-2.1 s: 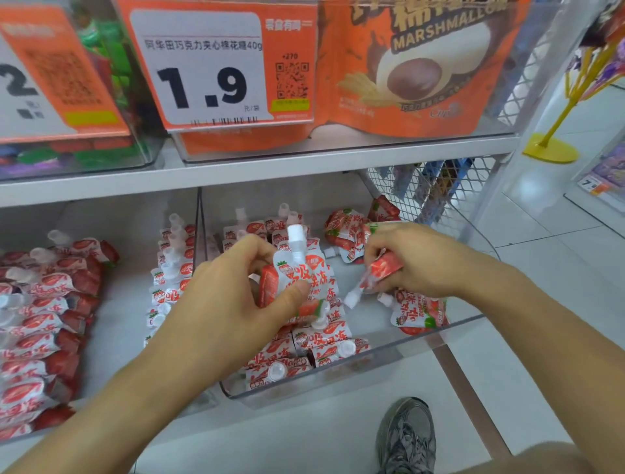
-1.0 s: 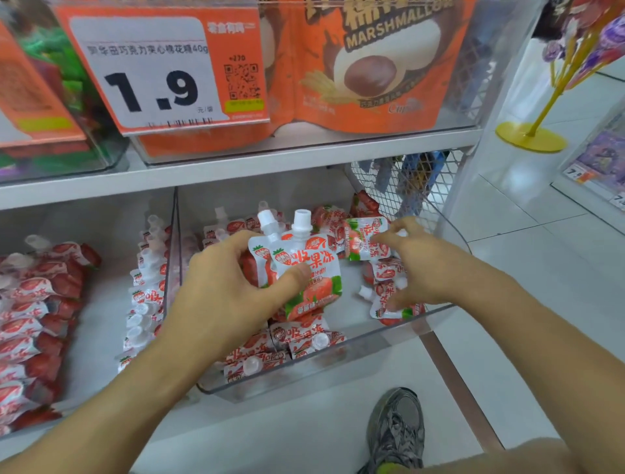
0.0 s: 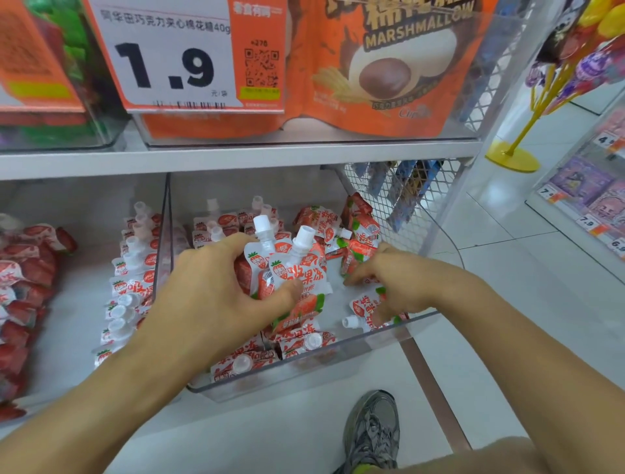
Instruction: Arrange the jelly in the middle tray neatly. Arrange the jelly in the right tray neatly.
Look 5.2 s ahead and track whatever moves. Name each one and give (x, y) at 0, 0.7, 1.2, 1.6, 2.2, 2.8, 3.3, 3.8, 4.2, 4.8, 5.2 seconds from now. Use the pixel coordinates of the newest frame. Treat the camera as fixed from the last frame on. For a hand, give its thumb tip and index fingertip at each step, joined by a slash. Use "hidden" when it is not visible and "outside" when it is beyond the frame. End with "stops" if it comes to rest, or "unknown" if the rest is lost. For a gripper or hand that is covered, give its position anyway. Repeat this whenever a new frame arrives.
red and white jelly pouch: (261, 262) (269, 262) (266, 254) (346, 242) (370, 279) (357, 288) (382, 284) (377, 287) (377, 280) (382, 281) (374, 281)
red and white jelly pouch: (296, 286) (307, 287) (310, 276) (374, 269) (384, 290) (368, 306) (399, 300) (394, 302) (392, 300) (391, 298) (385, 300)
red and white jelly pouch: (373, 310) (387, 312) (397, 314) (408, 316) (421, 308) (414, 314) stops
red and white jelly pouch: (357, 260) (357, 260) (357, 260) (357, 260) (357, 260) (357, 260) (357, 260) (371, 251) (372, 243) (370, 261) (368, 262)
left hand: (306, 285)/(276, 270) (315, 289)/(289, 271) (320, 283)/(295, 258) (386, 276)/(367, 233) (399, 321)/(382, 290) (360, 324)/(355, 285) (385, 303)/(397, 274) (369, 255)/(381, 226) (370, 240)/(371, 228) (365, 239)/(376, 227) (367, 238)/(377, 226)
right hand: (373, 316)/(344, 277) (390, 289)/(393, 301) (395, 351)/(376, 304) (415, 326)/(401, 308) (412, 313)/(416, 281) (394, 291)/(395, 290) (415, 285)/(411, 279) (396, 281)/(381, 260) (401, 277)/(389, 275) (385, 276)/(378, 237) (373, 269)/(382, 248)

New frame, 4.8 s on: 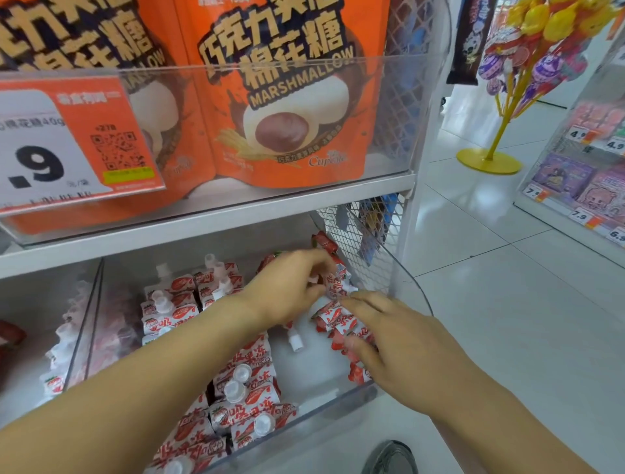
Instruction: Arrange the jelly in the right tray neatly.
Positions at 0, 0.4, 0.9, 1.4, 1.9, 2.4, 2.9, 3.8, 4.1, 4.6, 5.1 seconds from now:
red and white jelly pouch: (347, 330) (341, 330) (342, 333) (366, 338) stops
red and white jelly pouch: (354, 352) (352, 353) (352, 354) (375, 357) stops
red and white jelly pouch: hidden (330, 278) (339, 288) (348, 301) (343, 300) (343, 300) (343, 300) hidden hidden hidden hidden
red and white jelly pouch: (333, 308) (331, 310) (341, 314) (357, 321) (357, 321) (357, 321) (357, 321) hidden hidden hidden hidden
red and white jelly pouch: (325, 243) (325, 243) (325, 243) (325, 243) (337, 262) (343, 275) (345, 283) hidden hidden hidden hidden
red and white jelly pouch: (290, 330) (290, 330) (290, 330) (290, 330) (290, 330) (290, 330) (290, 330) (280, 289) (215, 287) (199, 284) (240, 283)
red and white jelly pouch: (280, 269) (280, 269) (280, 269) (280, 269) (280, 269) (280, 269) (280, 269) (280, 269) (276, 280) (278, 275) (279, 289)
left hand: (326, 284)/(337, 268) (333, 279)/(343, 265) (335, 298)/(342, 275) (343, 310)/(343, 300) (329, 265)/(346, 251) (334, 273)/(327, 262) (339, 288)/(340, 281) (294, 301)/(273, 291) (208, 278)/(188, 286) (192, 277)/(177, 287) (280, 310)/(244, 258)
right hand: (343, 328)/(331, 284) (333, 319)/(342, 294) (343, 323)/(343, 294) (381, 294)/(390, 268) (395, 284)/(399, 265) (399, 285)/(400, 266) (399, 283)/(400, 264) (347, 296)/(345, 290) (290, 299)/(283, 275) (284, 260)/(284, 264) (290, 270)/(288, 262)

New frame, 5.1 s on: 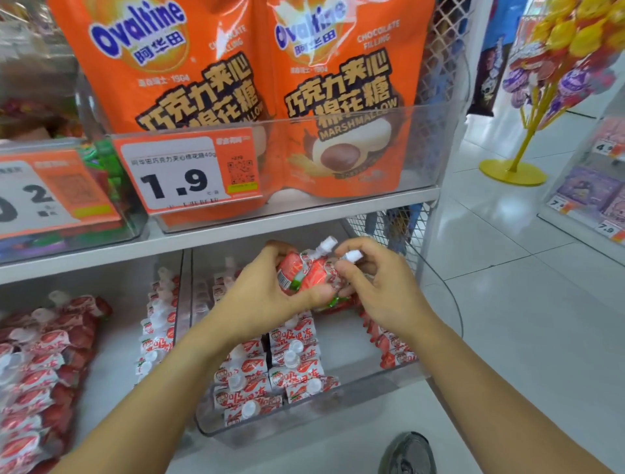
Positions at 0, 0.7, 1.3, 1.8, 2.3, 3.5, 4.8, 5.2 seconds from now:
red and white jelly pouch: (298, 270) (358, 235) (355, 259) (361, 253) (353, 254) (349, 272) (363, 271) (363, 271)
red and white jelly pouch: (325, 278) (353, 221) (347, 251) (358, 235) (353, 237) (339, 262) hidden hidden
red and white jelly pouch: (340, 301) (340, 301) (333, 290) (336, 269) (313, 261) (285, 272) (364, 244) (369, 245)
left hand: (333, 289)/(299, 251) (340, 281)/(322, 245) (336, 295)/(323, 277) (335, 283)/(333, 243) (317, 281)/(321, 237) (300, 280)/(286, 250) (370, 240)/(355, 253) (374, 240)/(356, 253)
right hand: (337, 262)/(335, 255) (359, 247)/(364, 226) (361, 264)/(352, 244) (391, 256)/(372, 246) (370, 261)/(363, 247) (331, 288)/(351, 261) (420, 297)/(426, 277) (416, 301)/(422, 280)

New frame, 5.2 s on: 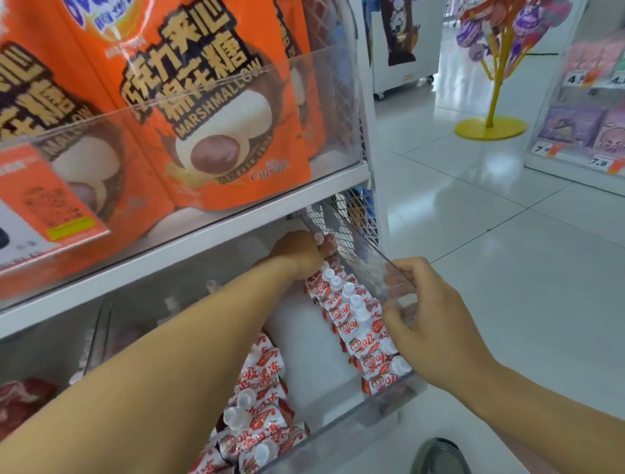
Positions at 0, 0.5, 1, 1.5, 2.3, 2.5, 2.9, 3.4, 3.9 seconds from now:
red and white jelly pouch: (325, 246) (317, 246) (323, 242) (314, 246) (311, 249) (310, 249) (317, 252) (313, 258) (313, 258)
clear plastic tray: (256, 360) (256, 360) (256, 360) (256, 360) (256, 360) (256, 360) (256, 360) (256, 360) (255, 344)
left hand: (333, 239)/(315, 259) (313, 245)/(307, 272) (317, 230)/(296, 264) (313, 243)/(286, 249) (306, 255)/(304, 281) (314, 259)/(301, 288) (317, 250)/(311, 256) (330, 281)/(320, 289) (355, 308)/(361, 311)

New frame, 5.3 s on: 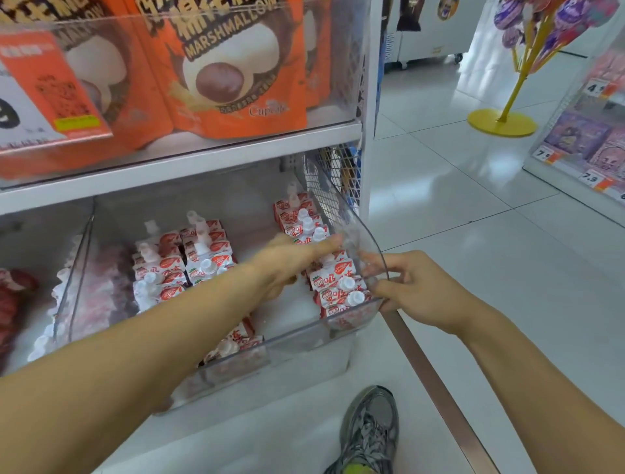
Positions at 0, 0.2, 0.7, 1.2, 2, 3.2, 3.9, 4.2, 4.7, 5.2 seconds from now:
clear plastic tray: (227, 279) (228, 279) (224, 278) (226, 280) (245, 273) stops
row of red and white jelly pouches: (212, 267) (212, 267) (212, 267) (212, 267) (208, 285) (220, 272) (240, 277) (248, 278) stops
left hand: (347, 237)/(332, 243) (328, 233)/(328, 241) (313, 191)/(311, 214) (348, 273)/(344, 277) (229, 346)/(204, 320) (259, 330)/(239, 275) (220, 241)/(197, 255) (221, 232)/(205, 249) (221, 223)/(191, 242) (227, 217)/(204, 231)
right hand: (363, 280)/(347, 276) (360, 280)/(346, 275) (365, 281)/(348, 278) (367, 280)/(346, 273) (222, 324)/(225, 277) (245, 308)/(233, 271) (238, 236)/(257, 231) (248, 232)/(253, 230) (244, 211)/(253, 217) (247, 217)/(237, 222)

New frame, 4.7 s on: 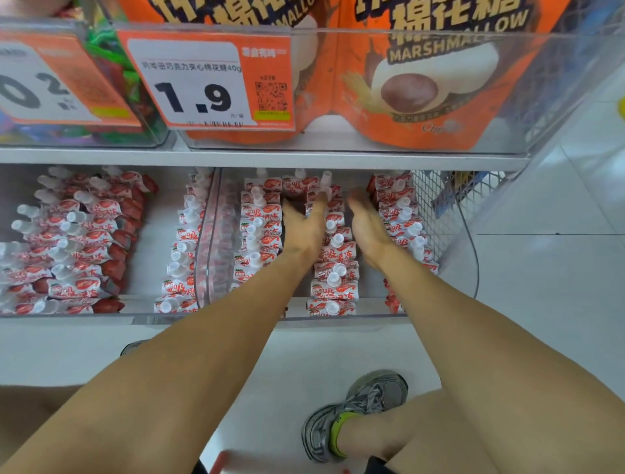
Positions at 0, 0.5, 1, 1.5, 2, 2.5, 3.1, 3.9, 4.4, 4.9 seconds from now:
left hand: (324, 191)/(288, 194) (333, 188)/(302, 188) (337, 189)/(313, 183) (335, 184)/(315, 182) (323, 193)/(310, 202) (328, 225)/(317, 230) (337, 253)/(350, 255) (342, 255)/(341, 250) (325, 224)/(308, 220) (320, 192)/(328, 203)
right hand: (349, 185)/(349, 186) (347, 189)/(336, 191) (338, 180)/(326, 179) (341, 185)/(348, 176) (341, 190)/(337, 192) (344, 227)/(352, 220) (342, 254)/(338, 246) (339, 270)/(327, 270) (343, 238)/(355, 226) (347, 195)/(345, 192)

